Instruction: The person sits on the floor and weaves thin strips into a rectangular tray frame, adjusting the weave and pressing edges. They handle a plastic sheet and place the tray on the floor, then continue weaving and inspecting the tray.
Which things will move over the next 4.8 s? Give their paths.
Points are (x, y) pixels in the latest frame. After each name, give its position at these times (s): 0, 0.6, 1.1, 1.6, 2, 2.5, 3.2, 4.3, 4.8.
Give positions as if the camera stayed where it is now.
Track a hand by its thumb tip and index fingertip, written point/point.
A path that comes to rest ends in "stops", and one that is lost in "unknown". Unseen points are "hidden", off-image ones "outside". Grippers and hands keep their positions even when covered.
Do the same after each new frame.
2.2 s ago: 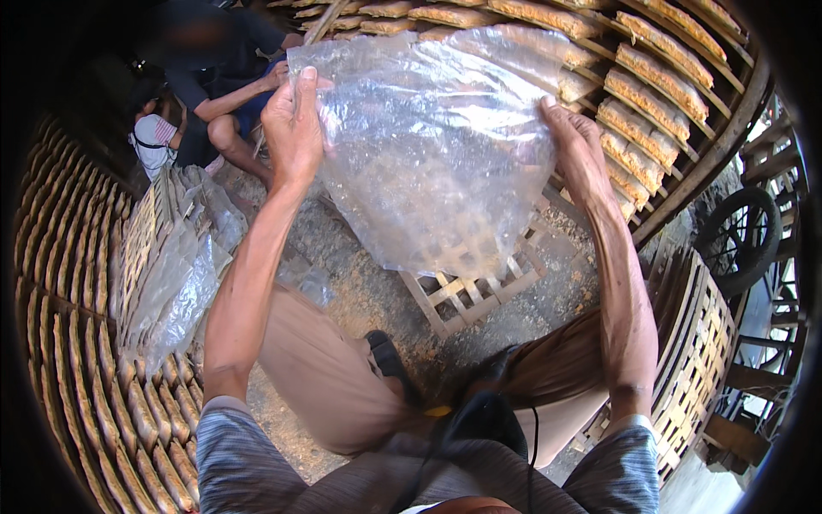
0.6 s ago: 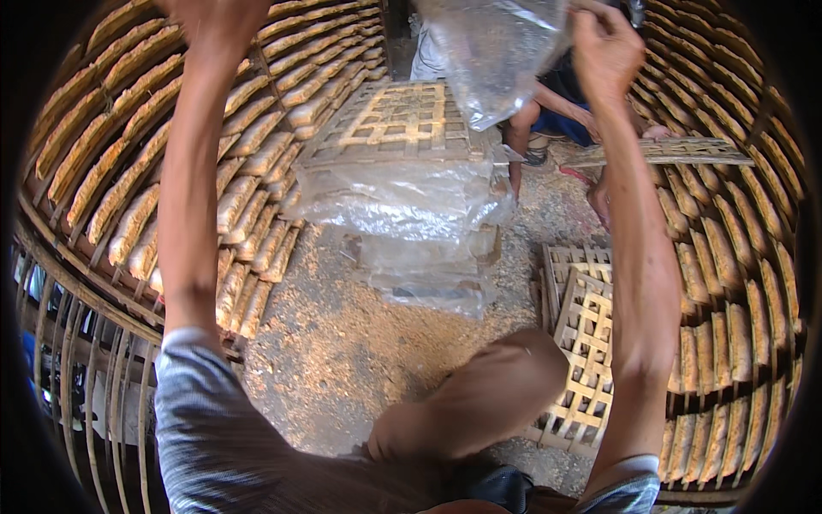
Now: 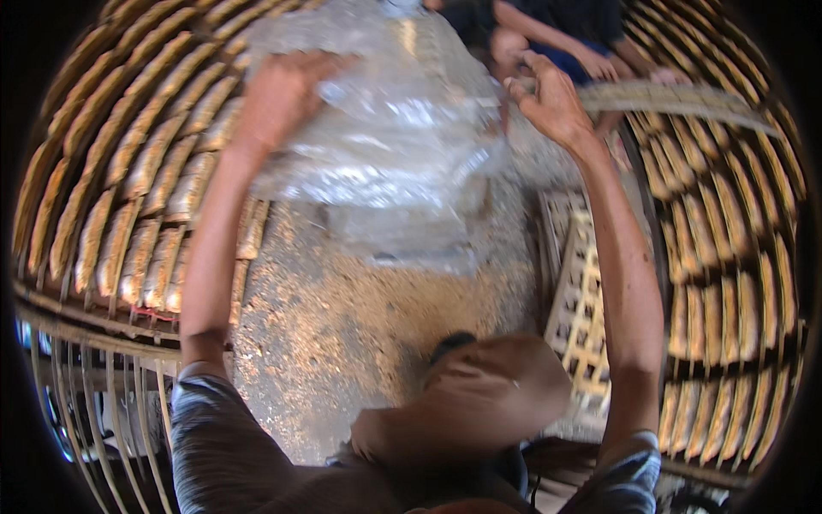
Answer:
clear plastic sheet: (379, 109) (380, 128) (370, 137) stops
pale woven bamboo tray: (582, 308) (588, 326) (597, 315) (655, 331) (723, 329) (752, 301) (725, 197) (314, 69) (364, 49)
left hand: (312, 85)/(353, 61) (410, 103)/(388, 73) (420, 107)/(419, 65) (487, 307)/(480, 273) (517, 292)/(523, 283) (684, 260)/(705, 213) (559, 240)/(564, 228) (256, 90)/(268, 78) (249, 72)/(249, 80)
right hand: (514, 88)/(514, 60) (627, 356)/(639, 358) (648, 340)/(647, 351) (714, 373)/(718, 368) (745, 424)/(726, 441) (754, 424)/(739, 420) (785, 333)/(782, 316) (685, 403)/(686, 383) (660, 480)/(658, 469)

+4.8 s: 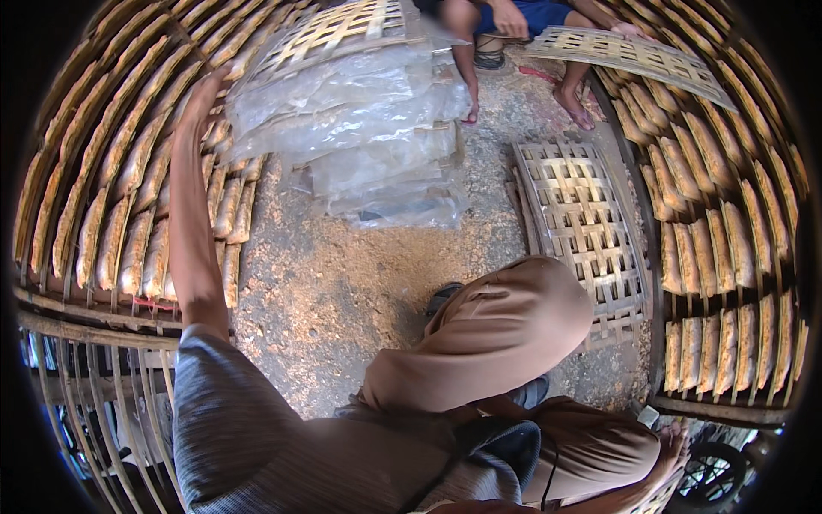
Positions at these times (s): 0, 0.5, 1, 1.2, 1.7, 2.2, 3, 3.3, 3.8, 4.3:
left hand: (228, 63)/(227, 72) (304, 145)/(312, 126) outside (677, 455)/(688, 424) (399, 232)/(396, 235) (362, 336)/(364, 339) (348, 336)/(350, 340) (360, 327)/(362, 332) (375, 287)/(379, 292) (376, 236)/(386, 239)
right hand: (678, 415)/(674, 406) (703, 376)/(712, 355) (615, 331)/(619, 314) (623, 339)/(625, 320) (617, 388)/(621, 364) (610, 390)/(612, 364) (608, 364)/(607, 349) (619, 343)/(615, 329) (615, 342)/(611, 328) (622, 270)/(630, 266)

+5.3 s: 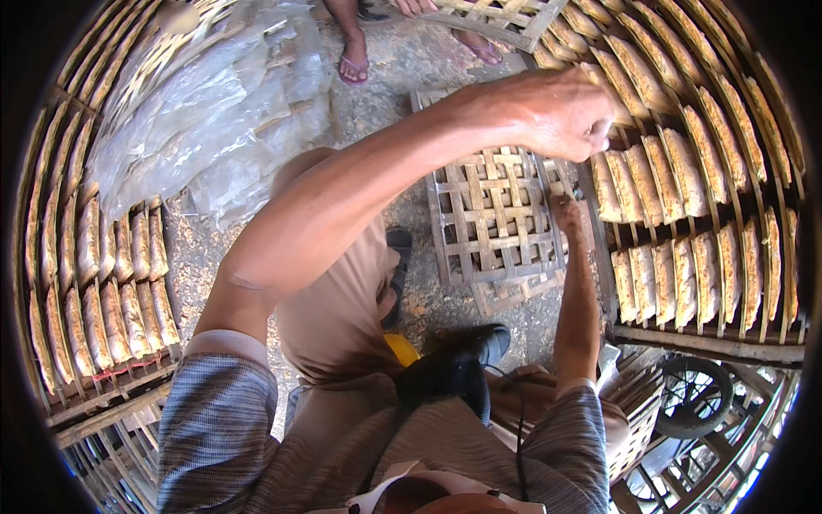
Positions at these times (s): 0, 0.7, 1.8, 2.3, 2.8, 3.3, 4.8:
gray-edged woven bamboo tray: (495, 193) (548, 195) (601, 210) (631, 157) (597, 116) (604, 131) (598, 133)
left hand: (599, 135)/(598, 137) (553, 113)/(542, 110) (562, 91)/(556, 82) (584, 24)/(569, 39) outside/(547, 23) (561, 6)/(559, 42) (561, 3)/(558, 34)
right hand: (568, 202)/(570, 205) (616, 188)/(618, 205) (655, 245)/(656, 252) (693, 261)/(678, 265) (704, 213)/(730, 192) (702, 221)/(707, 220) (720, 213)/(732, 208)

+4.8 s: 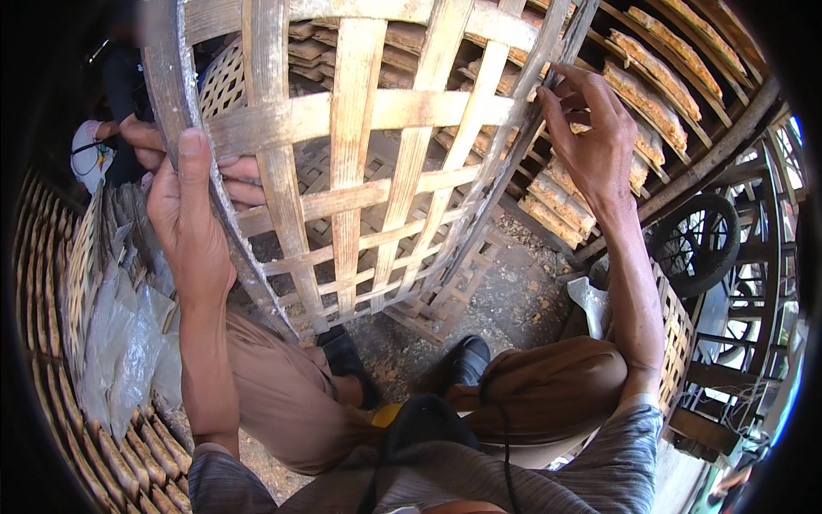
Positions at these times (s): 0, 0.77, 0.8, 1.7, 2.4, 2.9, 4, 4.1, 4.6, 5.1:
gray-edged woven bamboo tray: (360, 148) (376, 153) (375, 156) (351, 159) (331, 164) (328, 163) (312, 157) stops
left hand: (187, 133)/(227, 135) (212, 143)/(252, 149) (212, 144)/(253, 150) (185, 126)/(232, 137) (166, 129)/(209, 132) (155, 137)/(191, 140) (145, 142)/(180, 133) (140, 139)/(173, 133) (137, 143)/(181, 139) (144, 144)/(182, 145)
right hand: (544, 92)/(552, 75) (544, 139)/(545, 124) (543, 141)/(545, 126) (503, 169)/(498, 149) (501, 163)/(514, 167) (468, 164)/(476, 164) (486, 180)/(495, 172) (485, 173)/(498, 162) (483, 153)/(478, 128) (483, 163)/(484, 158)

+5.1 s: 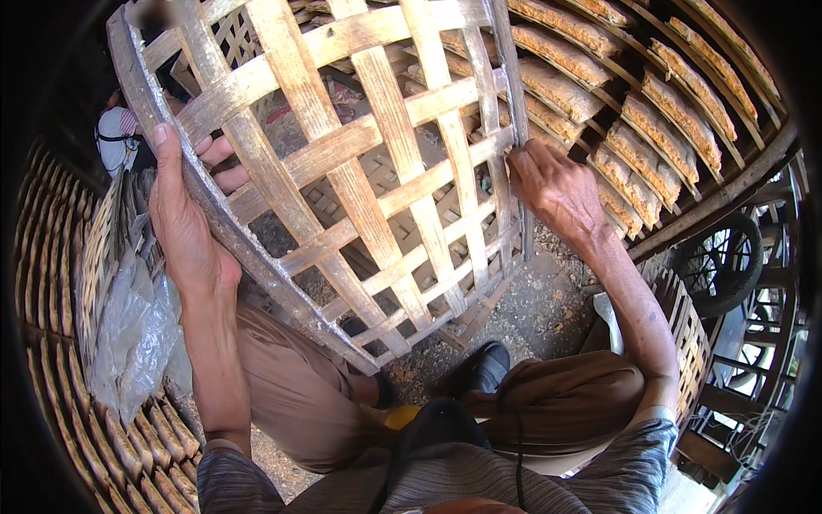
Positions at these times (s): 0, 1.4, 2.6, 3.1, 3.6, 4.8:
gray-edged woven bamboo tray: (347, 154) (354, 162) (344, 172) (338, 177) (342, 169) (345, 163)
left hand: (165, 130)/(207, 133) (160, 131)/(197, 134) (155, 136)/(191, 140) (154, 139)/(191, 144) (150, 142)/(183, 142) (144, 144)/(173, 134)
right hand: (524, 169)/(526, 163) (538, 162)/(537, 149) (520, 175)/(515, 157) (519, 174)/(513, 155) (525, 170)/(523, 159) (533, 173)/(522, 155)

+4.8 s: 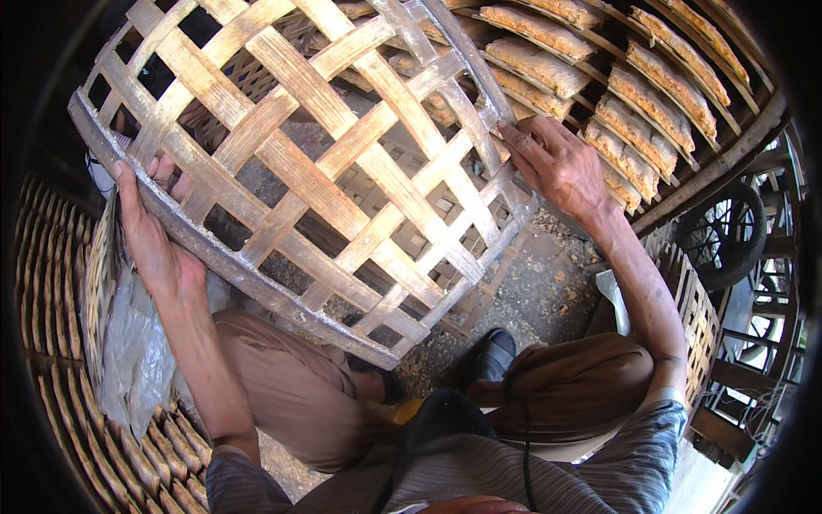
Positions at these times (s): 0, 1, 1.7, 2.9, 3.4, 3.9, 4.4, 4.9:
gray-edged woven bamboo tray: (315, 161) (363, 183) (347, 190) (331, 169) (326, 140) (363, 135) (364, 132) (346, 122)
left hand: (121, 167)/(150, 152) (162, 142)/(195, 130) (168, 115)/(211, 94) (142, 140)/(170, 114) (151, 135)/(181, 109) (194, 120)/(252, 109) (216, 118)/(268, 108) (188, 122)/(243, 106)
right hand: (517, 151)/(502, 133) (536, 133)/(546, 103) (372, 296)/(346, 288) (370, 267)/(369, 261) (378, 260)/(372, 263) (333, 214)/(327, 190) (327, 212)/(321, 219) (348, 240)/(346, 241)

